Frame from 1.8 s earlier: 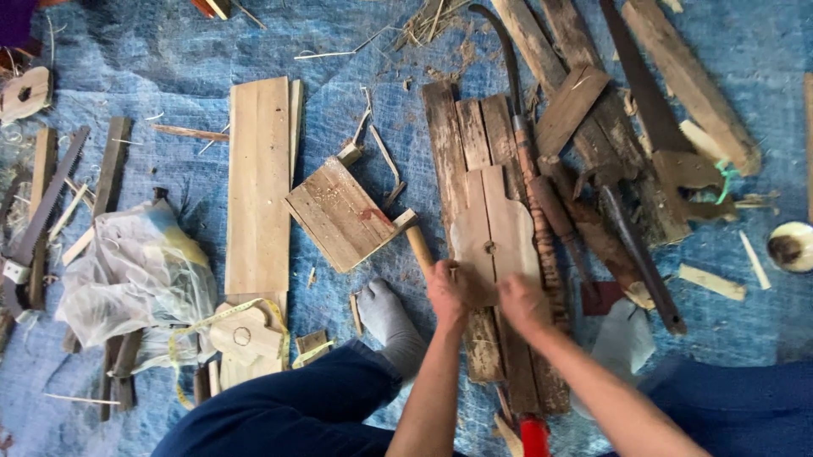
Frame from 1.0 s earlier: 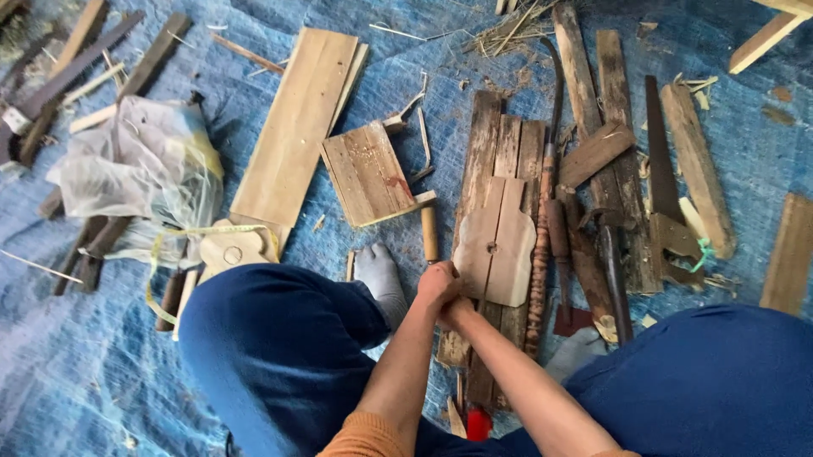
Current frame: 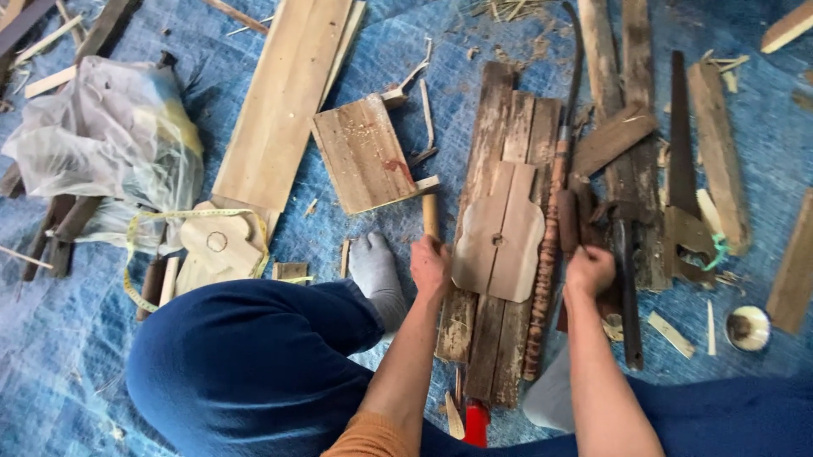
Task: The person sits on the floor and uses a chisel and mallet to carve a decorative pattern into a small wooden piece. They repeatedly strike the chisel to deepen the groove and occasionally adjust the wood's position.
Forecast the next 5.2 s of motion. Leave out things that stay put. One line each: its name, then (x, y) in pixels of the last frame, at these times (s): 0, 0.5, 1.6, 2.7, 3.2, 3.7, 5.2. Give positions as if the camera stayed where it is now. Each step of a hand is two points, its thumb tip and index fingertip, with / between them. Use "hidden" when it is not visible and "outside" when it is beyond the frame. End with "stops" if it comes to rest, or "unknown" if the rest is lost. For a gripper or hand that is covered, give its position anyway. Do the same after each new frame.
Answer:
chisel with dark brown handle: (570, 244) (567, 249) (559, 252) (585, 221) (588, 213) (670, 185) (719, 232)
chisel with light wooden handle: (431, 235) (432, 235) (427, 229) (445, 216) (430, 228) (437, 257) (437, 257)
left hand: (443, 247)/(436, 246) (445, 243)/(424, 240) (439, 243)/(420, 235) (449, 224)/(447, 222) (441, 236)/(426, 231) (568, 269)/(572, 253) (679, 374)/(689, 358)
right hand: (582, 245)/(587, 246) (574, 261)/(578, 262) (550, 265)/(566, 266) (589, 225)/(568, 225) (593, 214)/(575, 214) (673, 194)/(642, 187) (733, 240)/(739, 242)

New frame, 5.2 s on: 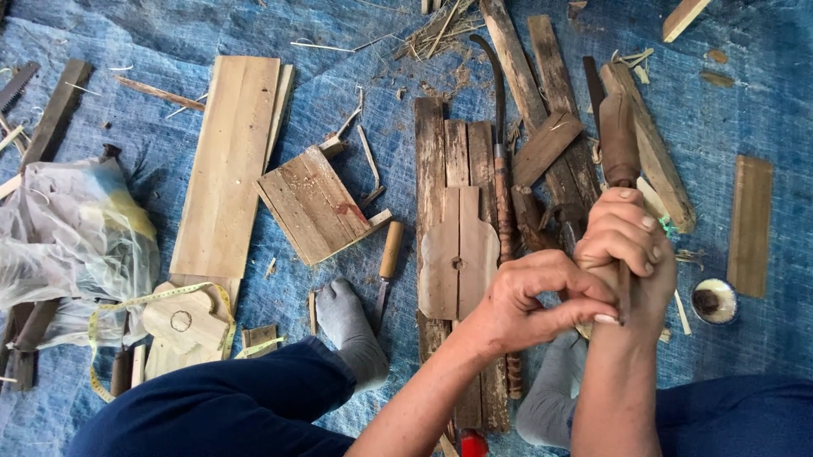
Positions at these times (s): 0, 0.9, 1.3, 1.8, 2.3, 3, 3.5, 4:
chisel with dark brown handle: (621, 190) (658, 168) (585, 210) (518, 229) (503, 240) (494, 243) stops
chisel with light wooden handle: (386, 273) (386, 273) (386, 273) (399, 260) (400, 257) (400, 249) (404, 269) (404, 269)
claw hammer with dark handle: (588, 269) (588, 269) (588, 269) (588, 269) (588, 269) (588, 269) (588, 269) (582, 228)
left hand: (604, 320)/(610, 304) (529, 281)/(539, 259) (483, 249)/(485, 243) (412, 275)/(415, 269) (414, 267)/(413, 265) (415, 254)/(412, 251) (529, 236)/(506, 240) (524, 231)/(508, 231)
right hand: (635, 195)/(639, 196) (632, 199)/(590, 196) (588, 218)/(592, 186) (498, 235)/(508, 223) (484, 249)/(489, 233) (476, 254)/(478, 236) (476, 247)/(486, 232) (549, 233)/(564, 219)

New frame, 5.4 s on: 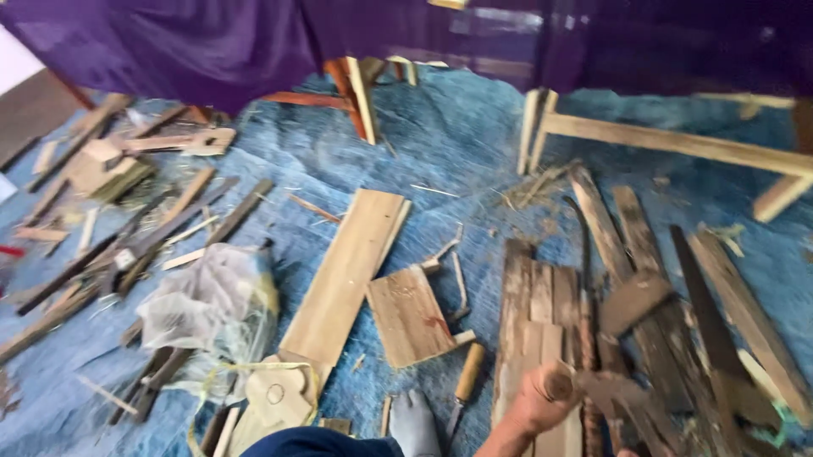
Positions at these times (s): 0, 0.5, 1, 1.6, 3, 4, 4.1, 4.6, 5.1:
chisel with dark brown handle: (554, 383) (561, 395) (559, 397) (570, 394) (565, 391) (561, 384) (559, 378) (563, 382) (566, 382)
claw hammer with dark handle: hidden hidden (622, 444) outside (637, 453) (626, 444) (628, 442) (642, 439) (637, 443)
left hand: (579, 392)/(571, 386) (584, 402)/(573, 398) (571, 404)/(574, 395) (588, 403)/(581, 399) (582, 398)/(582, 382) (582, 398)/(573, 387) (574, 394)/(576, 379) (584, 391)/(577, 385) (587, 399)/(581, 385)

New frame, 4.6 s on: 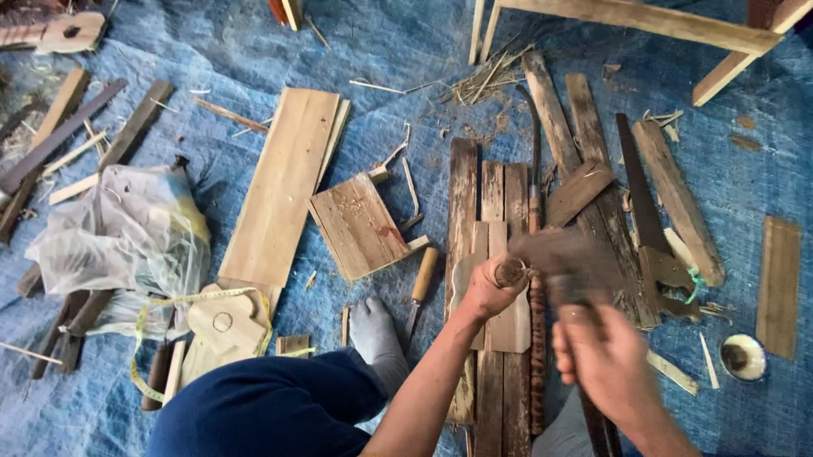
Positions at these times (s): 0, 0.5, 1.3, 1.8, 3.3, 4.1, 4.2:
guitar-shaped wooden piece with a hole: (493, 256) (493, 256) (493, 256) (493, 256) (522, 255) (506, 286) (507, 286)
chisel with dark brown handle: (509, 272) (511, 272) (499, 273) (484, 262) (449, 263) (551, 307) (550, 308)
claw hammer with dark handle: (582, 311) (575, 313) (586, 327) (614, 292) (632, 329) stops
left hand: (528, 277)/(521, 273) (530, 284)/(525, 272) (520, 282)/(517, 269) (517, 275)/(501, 254) (496, 284)/(493, 284) (467, 303)/(461, 300) (466, 303)/(461, 300)
right hand: (575, 318)/(558, 313) (560, 307)/(556, 330) (552, 301)/(550, 335) (594, 295)/(614, 299) (484, 292)/(503, 257) (535, 315)/(549, 317) (535, 315)/(546, 317)

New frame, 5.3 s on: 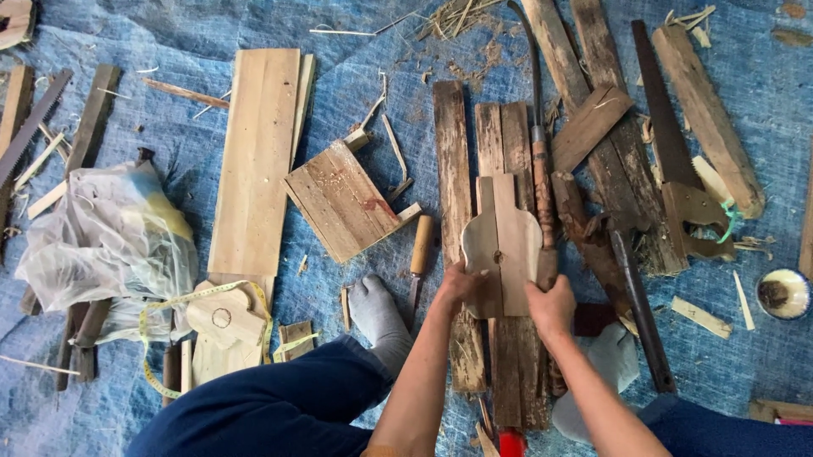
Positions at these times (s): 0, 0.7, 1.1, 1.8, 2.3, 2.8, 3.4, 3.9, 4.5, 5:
guitar-shaped wooden piece with a hole: (500, 249) (513, 245) (511, 247) (510, 247) (510, 247) (502, 243) (502, 240) (503, 240) (502, 239) (502, 212)
chisel with dark brown handle: (547, 273) (486, 272) (481, 276) (477, 276) (566, 219) (549, 229) (543, 226) (542, 226) (539, 226) (529, 240)
left hand: (489, 275)/(479, 265) (472, 267)/(466, 258) (464, 270)/(437, 243) (454, 263)/(449, 251) (458, 261)/(451, 248) (475, 272)/(467, 257) (471, 267)/(463, 255) (470, 268)/(462, 255) (472, 266)/(463, 254) (505, 250)/(497, 195)
right hand: (525, 287)/(541, 287) (477, 285)/(494, 278) (473, 289)/(491, 277) (474, 290)/(493, 277) (539, 218)/(548, 224) (523, 222)/(547, 228) (519, 221)/(547, 223) (519, 218)/(550, 222) (514, 222)/(545, 224) (496, 238)/(523, 238)

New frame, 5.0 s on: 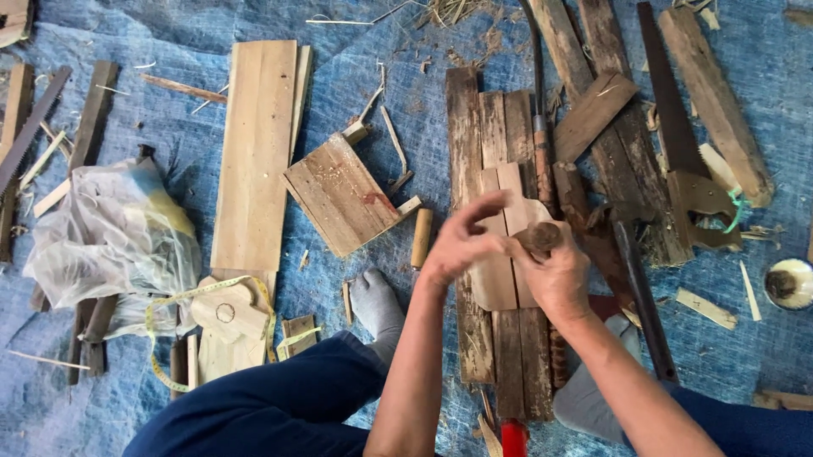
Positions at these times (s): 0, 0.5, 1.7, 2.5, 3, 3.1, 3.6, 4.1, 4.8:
chisel with dark brown handle: (537, 239) (535, 249) (526, 230) (527, 232) (528, 222) (527, 228) (529, 236) stops
claw hammer with dark handle: (639, 282) (639, 282) (636, 309) (766, 402) (611, 291) (611, 295) (785, 360) (611, 294) (618, 294)
left hand: (513, 251)/(504, 193) (578, 245)/(557, 243) (558, 234)/(540, 234) (562, 235)/(540, 237) (551, 232)/(539, 235) (551, 234)/(547, 223) (560, 237)/(534, 240) (550, 235)/(546, 219) (554, 240)/(548, 214)
right hand: (503, 237)/(531, 236) (530, 252)/(541, 236) (596, 317)/(619, 287) (759, 416)/(710, 364) (584, 304)/(594, 273) (583, 306)/(595, 274) (730, 387)/(688, 334) (590, 295)/(591, 297) (597, 288)/(615, 310)

